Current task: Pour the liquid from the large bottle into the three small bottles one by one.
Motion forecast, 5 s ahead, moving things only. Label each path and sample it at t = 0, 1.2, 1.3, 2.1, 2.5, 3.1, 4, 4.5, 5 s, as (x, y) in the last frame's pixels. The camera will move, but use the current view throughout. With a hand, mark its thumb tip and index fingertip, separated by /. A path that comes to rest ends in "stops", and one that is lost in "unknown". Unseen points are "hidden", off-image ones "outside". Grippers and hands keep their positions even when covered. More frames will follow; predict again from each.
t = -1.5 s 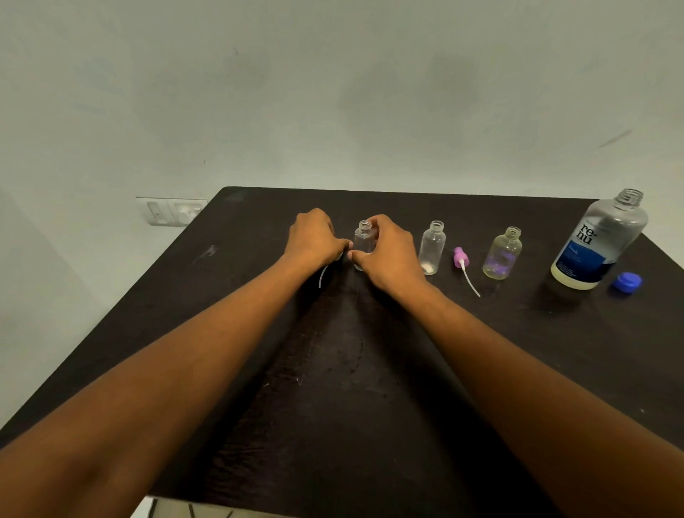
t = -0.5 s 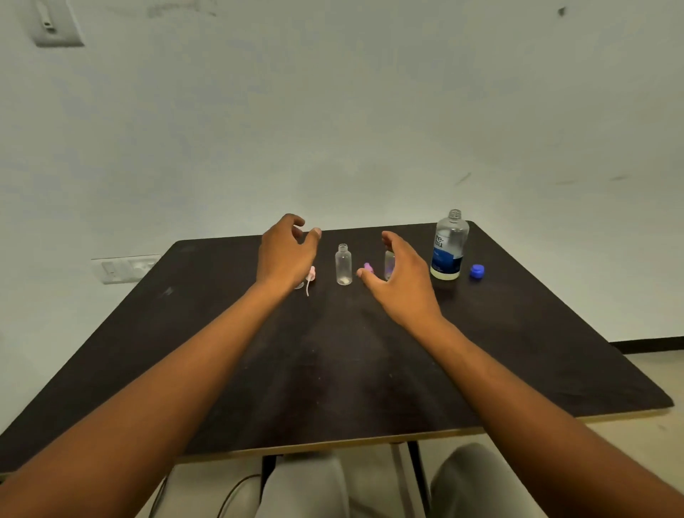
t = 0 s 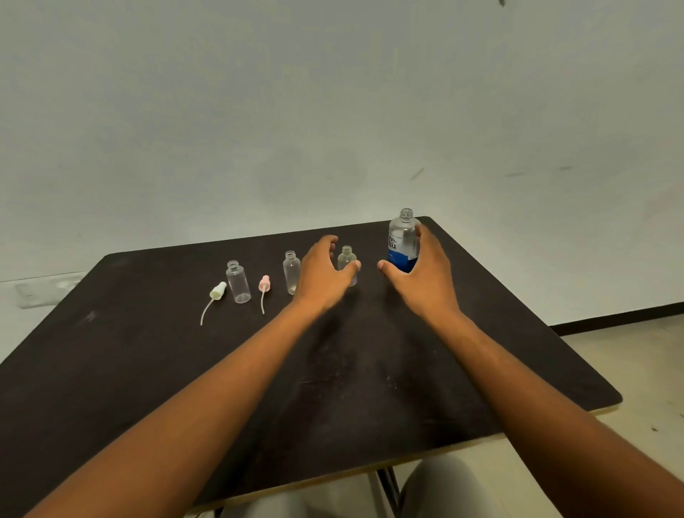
large clear bottle with blue label: (403, 241) (407, 249) (407, 252) (398, 296) (388, 285) (389, 277) (387, 265) stops
small bottle with purple print: (347, 263) (356, 271) (356, 275) (325, 300) (322, 300) stops
left hand: (358, 262)/(336, 238) (371, 270)/(357, 264) (371, 274)/(358, 269) (343, 302)/(338, 284) (340, 305)/(331, 278) (341, 306)/(330, 279) (337, 308)/(326, 279) stops
right hand: (381, 260)/(414, 224) (386, 251)/(406, 231) (385, 254)/(404, 233) (378, 316)/(380, 266) (370, 320)/(370, 268) (385, 312)/(369, 266) (389, 303)/(370, 252) (390, 297)/(372, 247) (389, 294)/(370, 244)

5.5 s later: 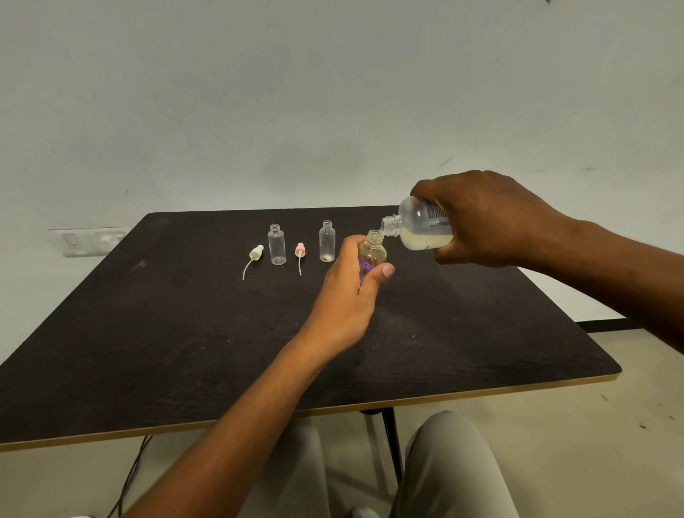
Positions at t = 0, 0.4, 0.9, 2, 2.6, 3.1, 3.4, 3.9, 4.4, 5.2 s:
large clear bottle with blue label: (430, 223) (430, 223) (426, 240) (448, 230) (443, 224) (394, 216) (384, 216) (399, 198) (407, 172) (406, 169)
small bottle with purple print: (371, 255) (371, 256) (370, 242) (391, 238) stops
small clear bottle: (327, 241) (327, 241) (327, 241) (327, 241) (327, 241) (327, 241) (329, 238) (345, 209) (348, 195) (348, 202)
left hand: (387, 260)/(377, 243) (387, 260)/(379, 245) (385, 244)/(380, 232) (399, 241)/(393, 231) (397, 235)/(379, 211) (341, 236)/(319, 215) (338, 240)/(332, 231) (358, 211)/(346, 195) (365, 196)/(354, 175) (364, 203)/(355, 186)
right hand: (433, 253)/(418, 208) (434, 252)/(419, 209) (405, 257)/(410, 220) (426, 232)/(441, 208) (420, 228)/(435, 204) (372, 221)/(386, 196) (363, 222)/(378, 196) (384, 209)/(388, 174) (400, 205)/(391, 157) (405, 203)/(389, 159)

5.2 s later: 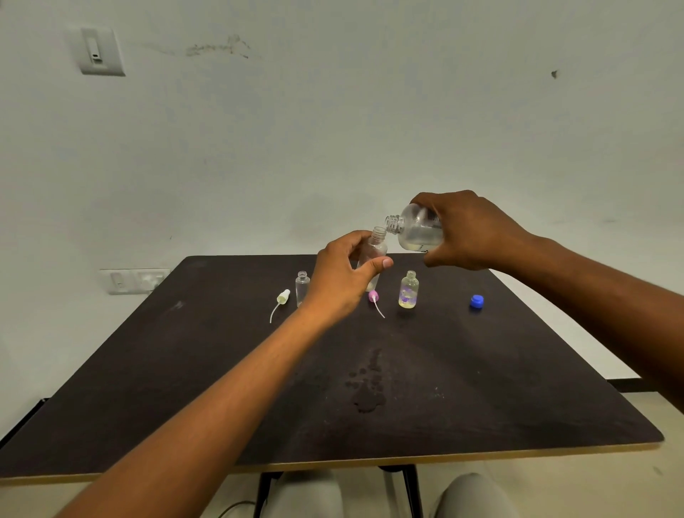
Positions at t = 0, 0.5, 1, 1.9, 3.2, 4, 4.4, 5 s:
large clear bottle with blue label: (426, 229) (424, 227) (423, 225) (419, 222) (418, 251) (409, 269) (390, 266) (351, 267)
small clear bottle: (373, 257) (373, 261) (374, 261) (370, 260) (372, 261) (357, 285) stops
left hand: (388, 258)/(379, 242) (388, 262)/(376, 239) (389, 262)/(375, 242) (386, 260)/(371, 238) (383, 264)/(372, 246) (365, 292)/(356, 277) (339, 274)/(317, 247) (308, 285)/(304, 277)
right hand: (426, 259)/(411, 219) (429, 257)/(410, 215) (430, 255)/(410, 211) (427, 251)/(407, 204) (406, 269)/(407, 236) (388, 276)/(400, 249) (367, 274)/(380, 245) (329, 274)/(343, 245)

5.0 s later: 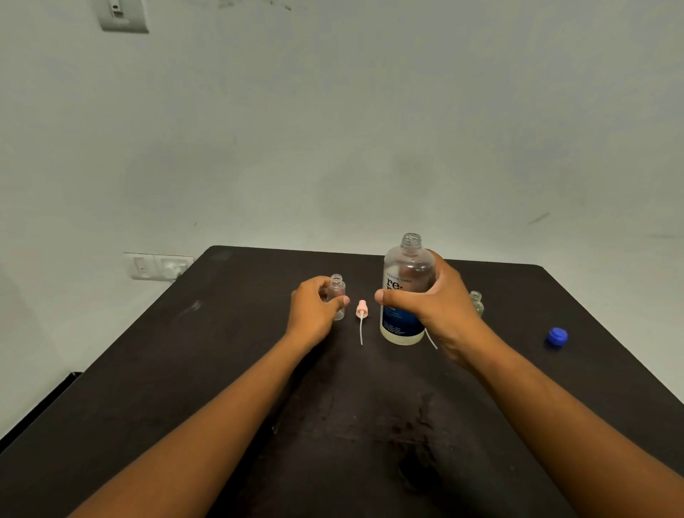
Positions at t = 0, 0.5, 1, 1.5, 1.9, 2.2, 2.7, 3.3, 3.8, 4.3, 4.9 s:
large clear bottle with blue label: (406, 289) (489, 274) (534, 225) (537, 206) (536, 197) (533, 191) (534, 192) (532, 190) (529, 189) (513, 210) (486, 281)
small clear bottle: (337, 297) (398, 273) (452, 246) (458, 245) (460, 250) (459, 249) (461, 258) (461, 260) (456, 259) (445, 254) (374, 271)
left hand: (345, 298)/(340, 288) (413, 272)/(403, 259) (470, 240)/(452, 222) (476, 238)/(452, 211) (478, 241)/(453, 216) (473, 239)/(451, 225) (478, 246)/(450, 232) (475, 247)/(453, 238) (471, 246)/(446, 247) (458, 248)/(438, 243) (380, 276)/(369, 260)
right hand: (377, 298)/(397, 259) (454, 288)/(468, 231) (506, 272)/(500, 203) (521, 262)/(505, 187) (534, 247)/(510, 165) (536, 240)/(509, 159) (555, 236)/(511, 163) (554, 232)/(509, 157) (551, 232)/(506, 155) (505, 262)/(490, 193) (451, 290)/(468, 248)

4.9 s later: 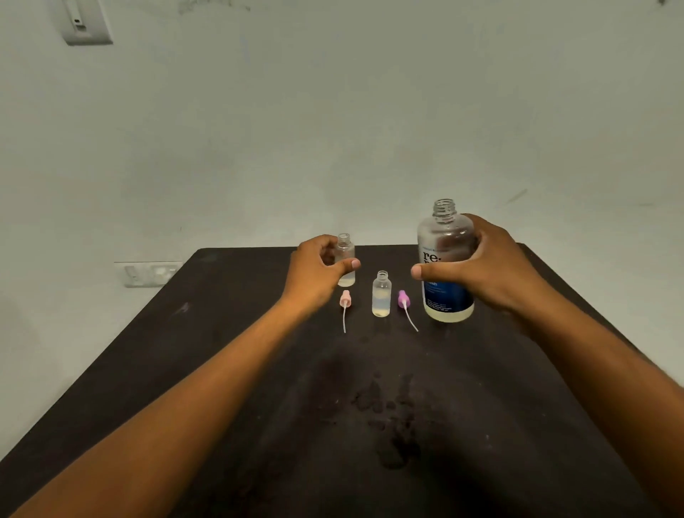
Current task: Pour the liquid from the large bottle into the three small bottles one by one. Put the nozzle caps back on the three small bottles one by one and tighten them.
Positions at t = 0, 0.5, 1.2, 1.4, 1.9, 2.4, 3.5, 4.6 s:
large clear bottle with blue label: (447, 261) (447, 285) (531, 291) (535, 284) (505, 280) stops
small bottle with purple print: (450, 297) (450, 297) (450, 297) (450, 297) (450, 297) (450, 297) (457, 294) (464, 408)
small clear bottle: (345, 260) (315, 294) (318, 301) stops
purple spray nozzle cap: (404, 301) (404, 301) (404, 301) (404, 301) (404, 301) (404, 301) (416, 287) (449, 264)
left hand: (355, 264)/(344, 250) (325, 298)/(315, 280) (347, 286)/(326, 250) (362, 284)/(341, 246) (378, 284)/(359, 242) (417, 272)/(411, 234) (413, 289)/(416, 278) (434, 281)/(457, 256)
right hand: (415, 271)/(431, 230) (421, 294)/(438, 253) (499, 292)/(529, 258) (504, 285)/(533, 253) (482, 283)/(508, 258) (499, 273)/(549, 235) (449, 297)/(462, 276) (443, 417)/(467, 368)

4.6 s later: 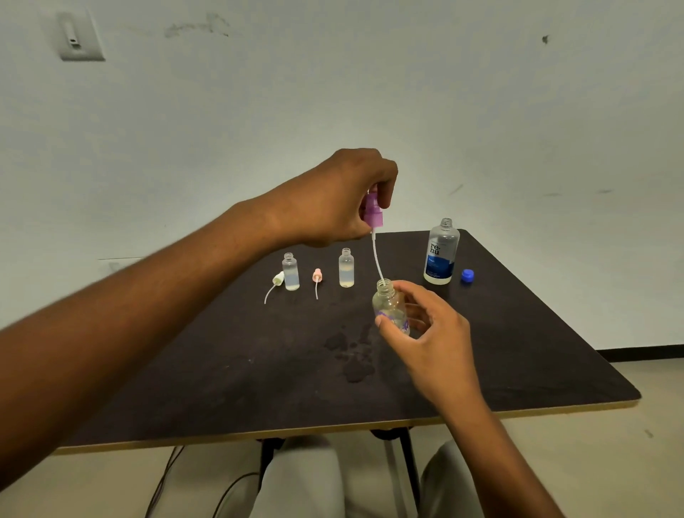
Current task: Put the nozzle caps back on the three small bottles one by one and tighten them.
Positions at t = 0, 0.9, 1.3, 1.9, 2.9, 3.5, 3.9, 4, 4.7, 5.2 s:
small bottle with purple print: (390, 308) (390, 293) (389, 287) (389, 280) (384, 281) (374, 286) (378, 249) (378, 244) (376, 229) (374, 226)
purple spray nozzle cap: (373, 213) (384, 255) (384, 250) (385, 245) (381, 239) (378, 250) (381, 223) (380, 220) (378, 214) (375, 211)
left hand: (367, 227)/(378, 209) (381, 270)/(408, 239) (382, 259)/(398, 220) (387, 233)/(390, 188) (393, 249)/(386, 247) (375, 249)/(388, 249) (335, 223)/(336, 207) (331, 223)/(331, 205) (336, 223)/(336, 201) (333, 228)/(334, 202)
right hand: (379, 318)/(391, 282) (376, 297)/(395, 260) (375, 291)/(394, 254) (374, 284)/(396, 246) (370, 284)/(389, 247) (370, 291)/(372, 261) (369, 251)/(381, 235) (369, 244)/(382, 231) (370, 229)/(381, 222) (366, 231)/(384, 217)

